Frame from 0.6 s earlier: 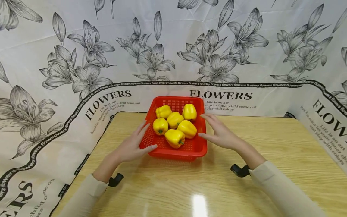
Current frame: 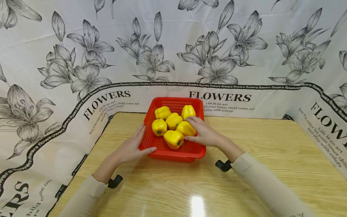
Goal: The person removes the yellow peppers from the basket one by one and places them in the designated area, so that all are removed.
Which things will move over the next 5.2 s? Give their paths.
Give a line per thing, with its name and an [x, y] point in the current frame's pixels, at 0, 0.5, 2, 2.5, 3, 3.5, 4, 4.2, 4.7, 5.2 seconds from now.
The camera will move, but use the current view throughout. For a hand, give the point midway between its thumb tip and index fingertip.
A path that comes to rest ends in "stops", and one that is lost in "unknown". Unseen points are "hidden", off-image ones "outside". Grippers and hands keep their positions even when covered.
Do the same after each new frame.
yellow bell pepper: [186, 130] [185, 129] [181, 128] [182, 125] [182, 122] [188, 119] [199, 115] [203, 115] [209, 115] [213, 116]
right hand: [190, 128] [188, 128] [185, 128] [187, 123] [188, 120] [196, 116] [207, 112] [210, 111] [217, 111] [222, 112]

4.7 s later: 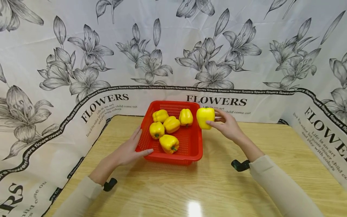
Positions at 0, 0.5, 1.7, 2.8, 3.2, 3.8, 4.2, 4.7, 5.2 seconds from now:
yellow bell pepper: [205, 118] [210, 119] [214, 125] stops
right hand: [213, 114] [218, 115] [222, 121] [221, 121] [222, 120] [222, 119] [222, 119] [226, 120] [227, 121]

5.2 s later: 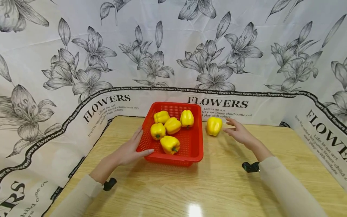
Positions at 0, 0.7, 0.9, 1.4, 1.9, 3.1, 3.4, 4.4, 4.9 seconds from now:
right hand: [228, 123] [225, 125] [221, 127] [209, 130] [198, 134] [182, 140] [182, 142] [178, 148] [179, 144]

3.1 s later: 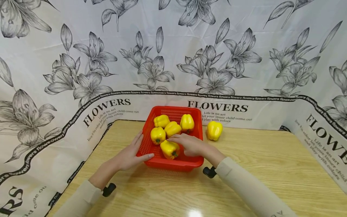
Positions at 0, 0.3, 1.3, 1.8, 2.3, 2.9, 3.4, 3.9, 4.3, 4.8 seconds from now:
yellow bell pepper: [170, 149] [170, 150] [172, 153] [173, 150] [179, 139] [191, 128] [198, 126] [208, 125] [216, 125] [226, 125]
right hand: [182, 144] [182, 146] [178, 152] [180, 148] [185, 137] [198, 123] [204, 119] [214, 118] [223, 118] [233, 118]

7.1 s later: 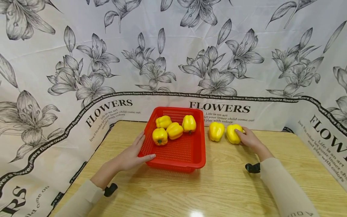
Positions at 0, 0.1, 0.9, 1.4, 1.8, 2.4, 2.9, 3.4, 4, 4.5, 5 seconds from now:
right hand: [243, 128] [244, 128] [244, 126] [233, 123] [223, 122] [207, 116] [192, 115] [184, 127] [181, 128] [178, 128] [177, 129]

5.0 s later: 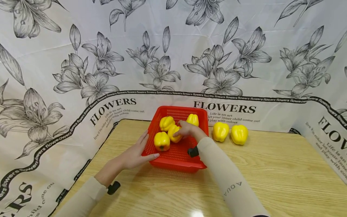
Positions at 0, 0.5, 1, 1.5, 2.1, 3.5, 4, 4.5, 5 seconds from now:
yellow bell pepper: [175, 134] [174, 134] [173, 134] [173, 131] [175, 125] [194, 126] [208, 129] [219, 130] [233, 130]
right hand: [181, 129] [180, 133] [179, 132] [179, 129] [180, 123] [199, 122] [213, 125] [223, 125] [237, 125]

